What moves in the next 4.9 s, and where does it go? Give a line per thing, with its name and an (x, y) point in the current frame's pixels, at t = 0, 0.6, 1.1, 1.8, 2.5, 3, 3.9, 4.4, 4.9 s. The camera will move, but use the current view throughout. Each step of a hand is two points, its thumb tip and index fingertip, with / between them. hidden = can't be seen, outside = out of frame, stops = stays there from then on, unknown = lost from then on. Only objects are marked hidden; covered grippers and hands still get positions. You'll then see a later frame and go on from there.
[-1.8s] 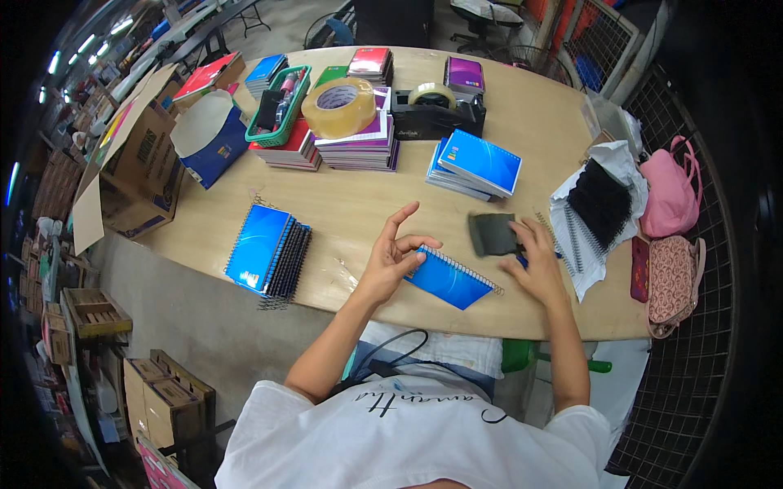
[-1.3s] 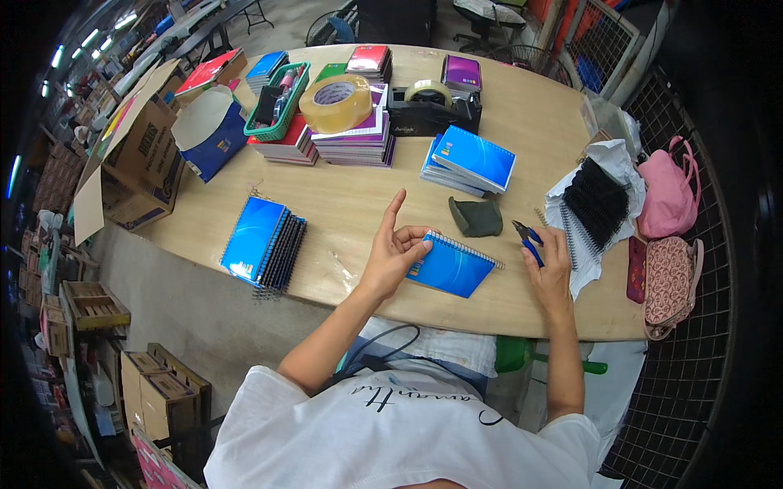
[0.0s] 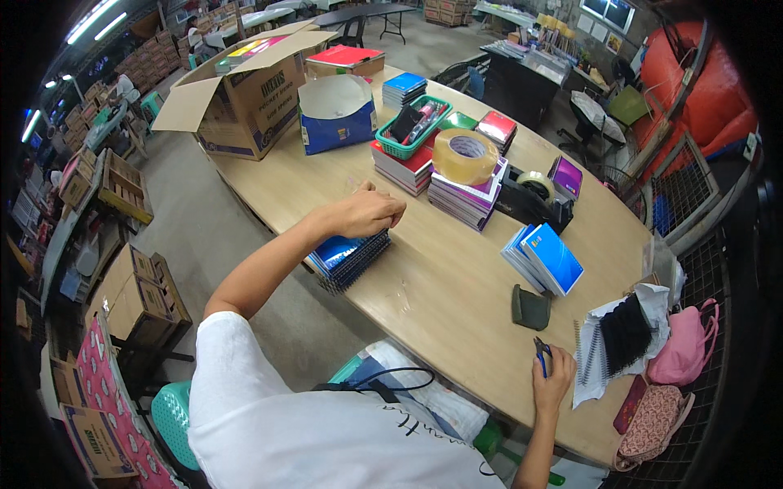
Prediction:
blue spiral notebook: (553, 258) (553, 258) (547, 254) (554, 253) (546, 241) (535, 308) (513, 313) (514, 320) (518, 325)
dark green rubber pad: (531, 308) (531, 304) (555, 321) (554, 306) (555, 311) (561, 314) stops
blue-handled cutting pliers: (542, 355) (566, 341) stops
black spiral coil: hidden hidden hidden hidden hidden hidden hidden (584, 349) (551, 351)
left hand: (384, 222)/(388, 225) (504, 269)/(512, 235) (539, 240)/(529, 221) (537, 287)/(562, 275) (549, 257)/(569, 249) (516, 306)/(534, 269) (511, 314)/(511, 297) (518, 326)/(513, 305) (522, 333)/(516, 310)
right hand: (538, 363)/(553, 348) (520, 325)/(528, 310) (538, 344)/(562, 327) (545, 304)/(572, 287) (555, 304)/(582, 292) (548, 321)/(552, 312) (587, 331)/(596, 330) (591, 346)/(591, 333) (553, 349)/(552, 339)

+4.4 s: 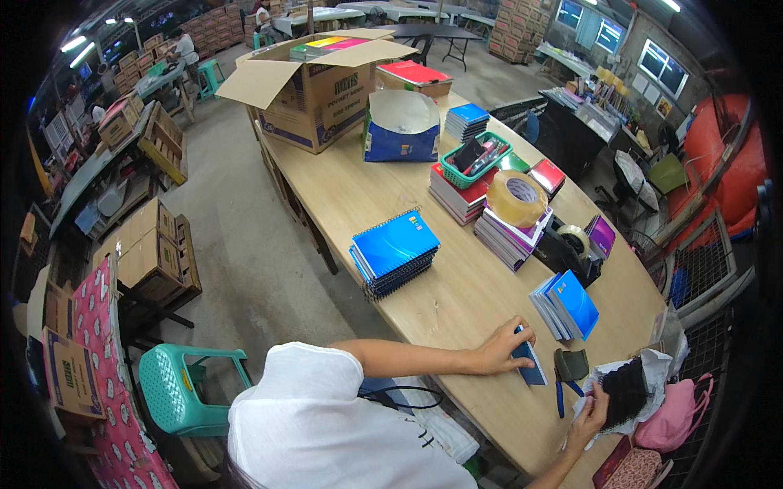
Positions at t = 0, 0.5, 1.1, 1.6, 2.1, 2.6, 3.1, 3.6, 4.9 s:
black spiral coil: (585, 399) (555, 395) (555, 392) (553, 394) (550, 400) (553, 396) stops
left hand: (531, 366)/(530, 345) (533, 373)/(533, 351) (532, 373)/(532, 351) (527, 370)/(527, 348) (526, 368)/(525, 348) (527, 367)/(526, 347) (524, 365)/(523, 344) (541, 377)/(533, 345) (540, 379)/(535, 347)
right hand: (592, 397)/(594, 385) (556, 394)/(558, 384) (555, 395)/(557, 388) (551, 394)/(554, 388) (542, 396)/(546, 388) (545, 393)/(552, 388) (538, 387)/(549, 380) (550, 394)/(556, 390) (546, 387)/(552, 386)

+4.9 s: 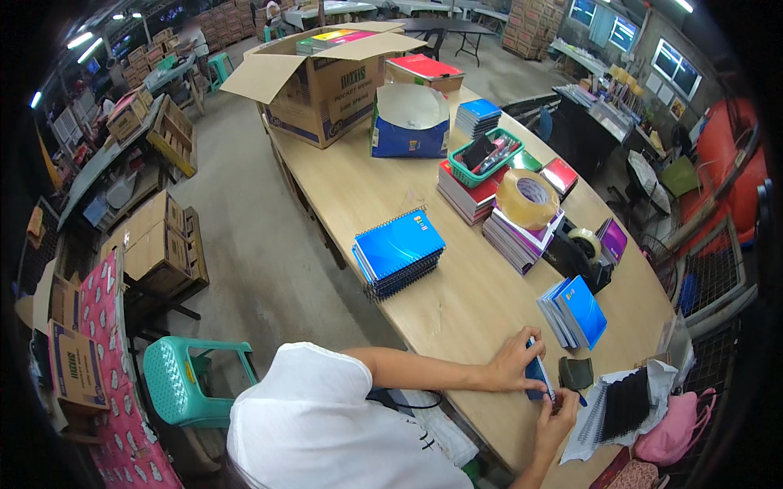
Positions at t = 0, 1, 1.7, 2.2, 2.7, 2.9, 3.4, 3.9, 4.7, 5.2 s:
blue spiral notebook: (537, 372) (537, 376) (535, 376) (536, 375) (531, 374) (529, 375) (530, 375) (529, 377) (521, 385) (521, 388)
dark green rubber pad: (575, 373) (575, 373) (575, 373) (575, 373) (575, 373) (575, 373) (575, 373) (575, 373) (573, 369) (551, 417)
black spiral coil: (557, 405) (558, 401) (558, 409) (558, 410) (553, 403) (555, 408) (555, 412) (552, 408) (538, 433) (542, 428)
left hand: (543, 388)/(540, 355) (541, 388)/(540, 357) (542, 389)/(539, 358) (541, 386)/(539, 357) (536, 384)/(531, 353) (535, 384)/(530, 357) (535, 385)/(531, 356) (536, 384)/(531, 356) (523, 397)/(527, 365) (520, 396)/(527, 368)
right hand: (549, 396)/(555, 395) (551, 398)/(559, 392) (554, 405)/(556, 405) (552, 407)/(558, 407) (549, 404)/(555, 400) (559, 406)/(564, 397) (545, 409)/(551, 403) (542, 402)/(552, 397) (558, 380)/(574, 364) (559, 425)/(553, 403)

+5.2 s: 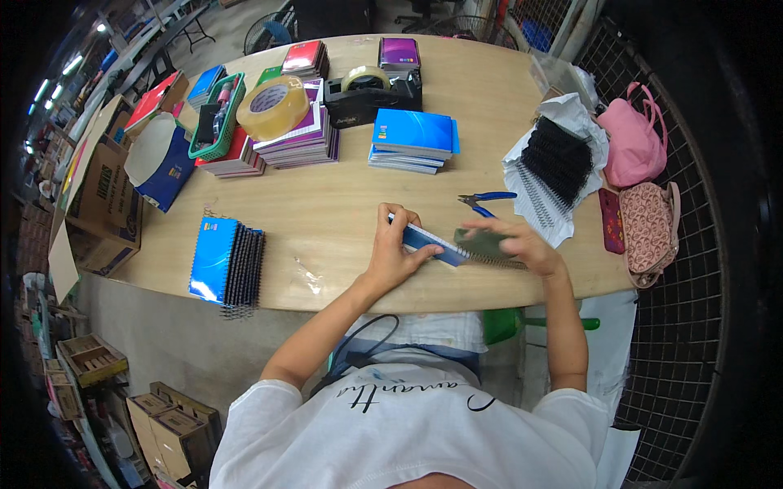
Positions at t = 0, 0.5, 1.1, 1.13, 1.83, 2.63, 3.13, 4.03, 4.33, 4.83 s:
dark green rubber pad: (483, 243) (473, 238) (459, 238) (464, 232) (453, 220) (452, 231) (456, 229) (435, 224) (438, 204) (426, 203)
black spiral coil: (486, 259) (484, 271) (467, 263) (468, 263) (455, 253) (456, 250) (454, 252) (452, 253) (453, 241) (440, 238)
left hand: (438, 251)/(414, 226) (440, 256)/(416, 226) (441, 255)/(418, 225) (441, 256)/(418, 225) (409, 233)/(397, 201) (408, 235)/(404, 227) (411, 237)/(406, 227) (410, 236)/(400, 209) (409, 234)/(398, 202) (416, 241)/(397, 194)
right hand: (496, 244)/(473, 229) (488, 233)/(471, 229) (472, 235)/(462, 226) (467, 236)/(462, 226) (448, 228)/(447, 223) (458, 234)/(453, 221) (469, 229)/(449, 232) (445, 217)/(440, 225) (440, 208)/(440, 203) (421, 248)/(429, 238)

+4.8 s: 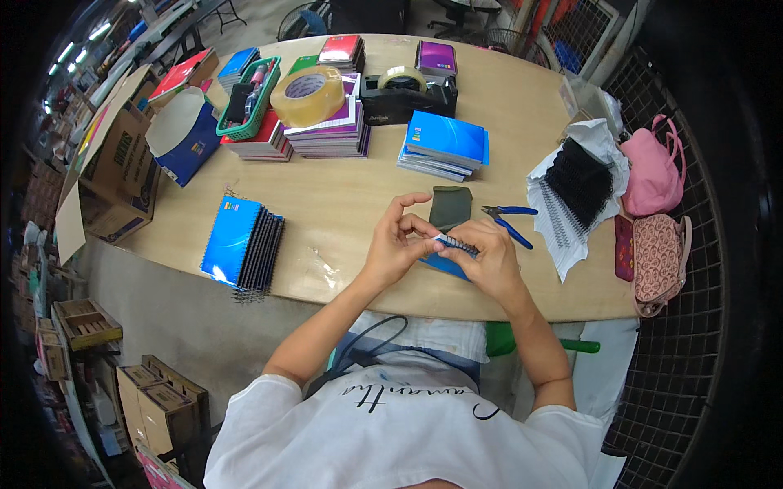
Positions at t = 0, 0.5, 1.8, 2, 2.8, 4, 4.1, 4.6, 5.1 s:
blue spiral notebook: (449, 260) (449, 266) (340, 222) (222, 235) (227, 240) stops
blue spiral notebook: (447, 136) (447, 136) (447, 136) (447, 136) (442, 135) (447, 130) (445, 131) (450, 119) (443, 239)
blue-handled cutting pliers: (505, 218) (500, 214) (526, 239) (529, 246) (515, 207) stops
black spiral coil: (461, 246) (469, 255) (323, 190) (197, 216) (208, 232) stops
left hand: (439, 246)/(426, 197) (436, 242)/(421, 192) (288, 228)/(279, 202) (186, 251)/(178, 239) (410, 122)/(388, 117) (450, 155)/(467, 148) (450, 156)/(466, 149) (451, 137)/(463, 118) (405, 234)/(427, 208)
right hand: (443, 253)/(452, 245) (497, 213)/(505, 197) (518, 241)/(524, 227) (523, 249)/(531, 235) (465, 238)/(468, 215) (497, 215)/(496, 202) (496, 211)/(496, 199) (508, 134)/(486, 144) (463, 246)/(460, 235)

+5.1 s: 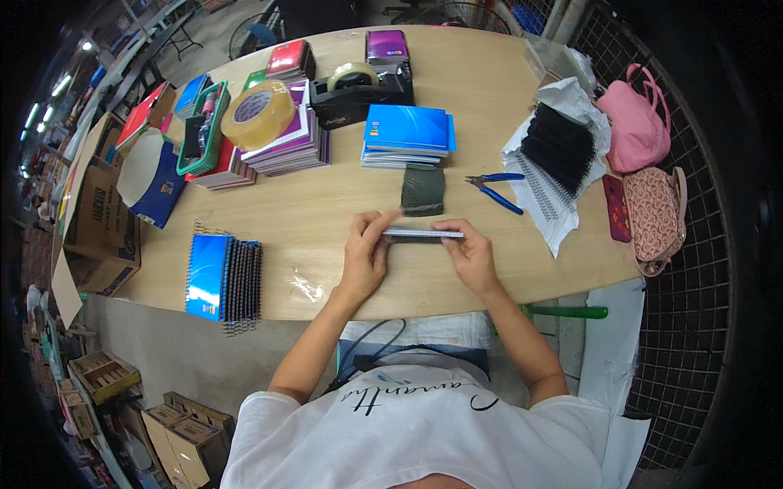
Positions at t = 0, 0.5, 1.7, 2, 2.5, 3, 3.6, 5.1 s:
blue spiral notebook: (422, 233) (423, 225) (410, 236) (410, 236) (409, 239) (402, 257) (411, 256) (431, 260)
dark green rubber pad: (423, 191) (423, 191) (423, 191) (423, 191) (423, 191) (426, 204) (454, 246) (425, 221)
black spiral coil: hidden hidden (476, 237) (467, 234) (461, 241) (467, 263) (459, 268) (444, 252)
left hand: (381, 236)/(397, 207) (406, 226)/(408, 205) (396, 232)/(389, 227) (398, 233)/(390, 227) (412, 240)/(393, 228) (410, 265)/(384, 243) (418, 259)/(389, 238) (398, 245)/(380, 210)
right hand: (444, 238)/(438, 227) (540, 179)/(547, 174) (463, 242)/(455, 235) (447, 241)/(451, 225) (441, 250)/(445, 233) (436, 230)/(440, 210) (468, 250)/(453, 239) (434, 227)/(429, 215)

